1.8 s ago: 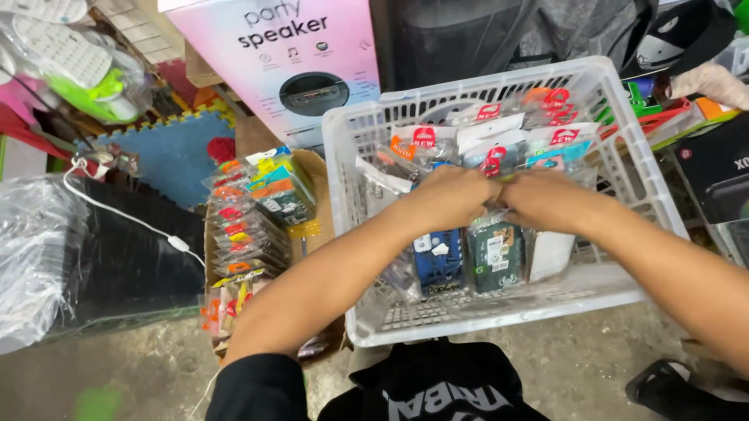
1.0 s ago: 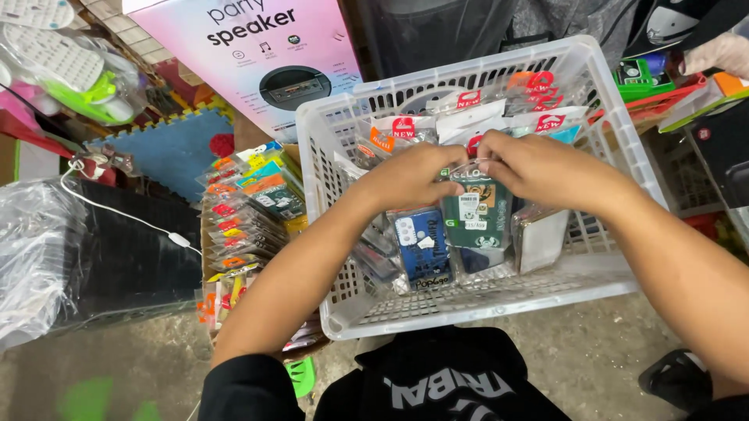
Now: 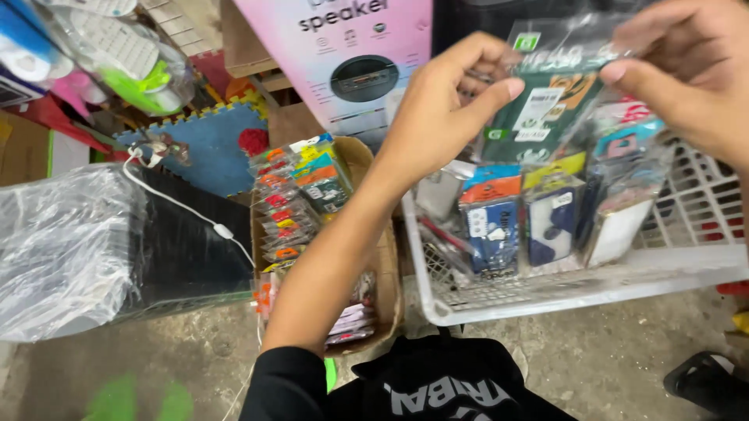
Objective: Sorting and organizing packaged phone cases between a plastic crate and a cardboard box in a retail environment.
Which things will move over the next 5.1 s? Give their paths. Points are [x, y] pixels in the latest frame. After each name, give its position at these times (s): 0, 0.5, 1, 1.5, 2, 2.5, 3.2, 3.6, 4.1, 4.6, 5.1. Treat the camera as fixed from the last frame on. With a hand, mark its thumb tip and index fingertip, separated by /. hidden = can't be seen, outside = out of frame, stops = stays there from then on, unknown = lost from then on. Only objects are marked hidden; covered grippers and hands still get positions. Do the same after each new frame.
dark green packaged phone case: [544, 105] [279, 135] [311, 187] [321, 199] [326, 191] stops
left hand: [514, 89]/[511, 63] [241, 118]/[236, 104] [290, 181]/[287, 172] [292, 193]/[298, 187] [275, 155]/[272, 146] [432, 106]/[429, 86] [534, 99]/[541, 94] [539, 117]/[539, 115] [530, 125]/[528, 119] [529, 121]/[531, 106] [544, 123]/[551, 99]
right hand: [608, 76]/[620, 44] [293, 104]/[306, 89] [318, 168]/[321, 165] [330, 189]/[331, 186] [299, 164]/[310, 157] [482, 115]/[481, 90] [579, 103]/[569, 85] [571, 128]/[557, 116] [579, 141]/[567, 96] [577, 141]/[567, 125] [584, 151]/[572, 147]

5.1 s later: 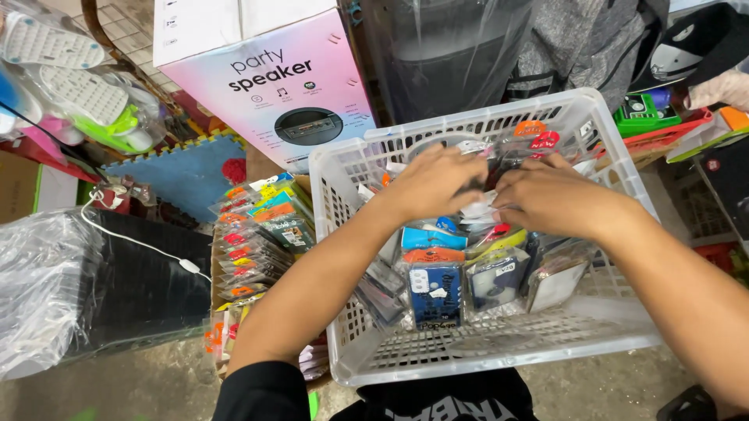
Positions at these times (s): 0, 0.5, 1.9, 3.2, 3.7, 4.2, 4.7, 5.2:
left hand: [467, 192]/[472, 170] [466, 216]/[471, 197] [461, 195]/[474, 181] [465, 179]/[459, 173] [477, 203]/[474, 194] [473, 227]/[461, 212] [477, 214]/[455, 199] [473, 204]/[474, 201]
right hand: [504, 222]/[498, 214] [506, 223]/[504, 202] [509, 245]/[500, 231] [513, 226]/[501, 219] [510, 206]/[508, 208] [505, 211]/[502, 200] [511, 226]/[505, 218] [512, 214]/[513, 213]

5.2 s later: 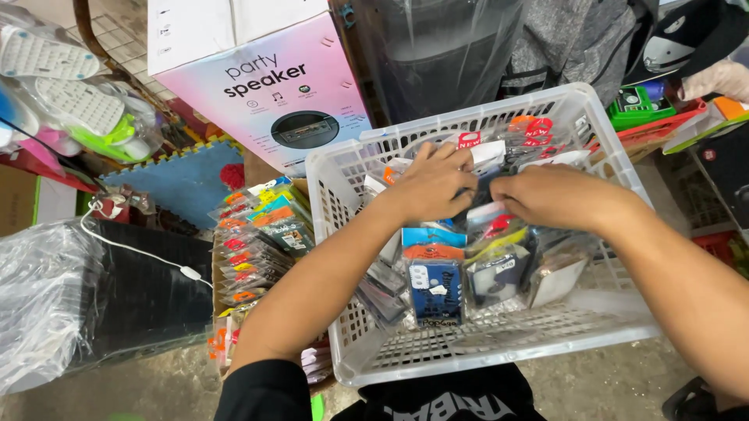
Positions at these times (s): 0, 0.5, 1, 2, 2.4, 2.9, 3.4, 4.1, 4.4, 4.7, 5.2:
lime and blue cartoon phone case in yellow-topped package: [497, 244] [497, 244] [497, 244] [497, 244] [497, 244] [497, 244] [497, 244] [497, 244] [488, 261] [494, 250] [494, 236]
left hand: [469, 199]/[470, 196] [470, 200]/[468, 202] [470, 193]/[477, 183] [478, 240]/[479, 224] [481, 257]/[484, 212] [477, 243]/[468, 225] [475, 246]/[481, 217] [473, 267]/[496, 182] [474, 266]/[503, 181] [495, 231]/[498, 194] [483, 231]/[499, 179]
right hand: [508, 207]/[508, 207] [504, 197]/[498, 183] [519, 239]/[490, 171] [507, 220]/[494, 185] [499, 204]/[483, 164] [497, 237]/[504, 217] [507, 236]/[504, 227] [510, 198]/[522, 184] [506, 256]/[502, 245] [503, 228]/[514, 224] [509, 203]/[511, 204]

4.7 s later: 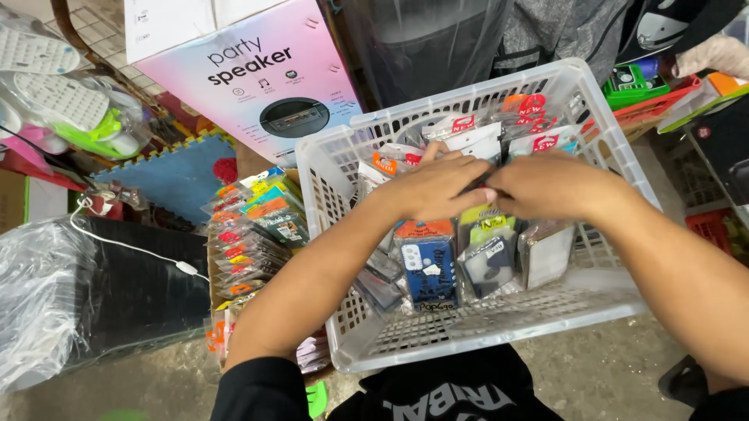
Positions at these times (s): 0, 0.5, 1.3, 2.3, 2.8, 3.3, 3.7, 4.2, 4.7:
lime and blue cartoon phone case in yellow-topped package: [486, 228] [486, 215] [409, 133] [258, 246] [276, 247] [283, 238] stops
left hand: [488, 213]/[489, 176] [476, 214]/[490, 160] [415, 110]/[400, 66] [266, 239]/[265, 231] [267, 239]/[273, 234] [218, 219]/[218, 208] [375, 237]/[375, 213] [461, 225]/[462, 214] [465, 227]/[487, 220]
right hand: [496, 209]/[507, 205] [501, 183]/[503, 185] [500, 111]/[510, 74] [290, 237]/[289, 231] [294, 244]/[293, 227] [207, 267]/[197, 242] [429, 212]/[423, 188] [533, 203]/[519, 189] [537, 174]/[529, 143]

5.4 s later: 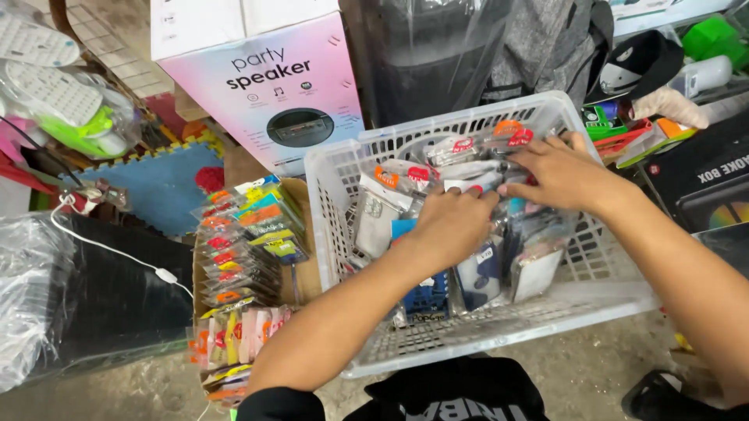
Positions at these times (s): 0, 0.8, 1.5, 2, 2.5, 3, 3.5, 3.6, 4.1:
left hand: [488, 226]/[488, 202] [486, 197]/[497, 161] [489, 151]/[508, 117] [510, 143]/[503, 125] [496, 164]/[499, 124] [497, 162]/[499, 128] [499, 170]/[507, 126] [501, 167]/[506, 127] [521, 177]/[520, 164]
right hand: [505, 193]/[514, 159] [523, 213]/[521, 179] [559, 153]/[544, 139] [543, 160]/[541, 146] [535, 167]/[530, 141] [538, 166]/[531, 144] [538, 166]/[538, 141] [538, 162]/[541, 145] [537, 158]/[544, 148]

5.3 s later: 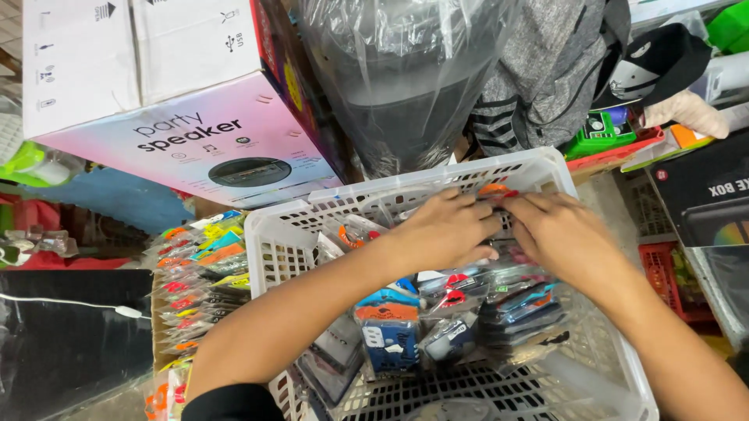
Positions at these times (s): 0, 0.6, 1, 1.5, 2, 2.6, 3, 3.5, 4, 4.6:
left hand: [493, 257]/[491, 228] [468, 221]/[481, 205] [486, 231]/[483, 216] [502, 263]/[495, 247] [482, 220]/[493, 205] [495, 252]/[497, 241] [493, 233]/[491, 224] [500, 208]/[496, 199] [499, 207]/[494, 197] [491, 207]/[483, 201]
right hand: [516, 225]/[509, 203] [511, 216]/[511, 193] [511, 213]/[510, 191] [512, 213]/[515, 197] [514, 212]/[516, 192] [524, 205]/[517, 180] [519, 210]/[518, 186] [536, 197]/[530, 171] [534, 200]/[529, 172] [540, 222]/[556, 163]

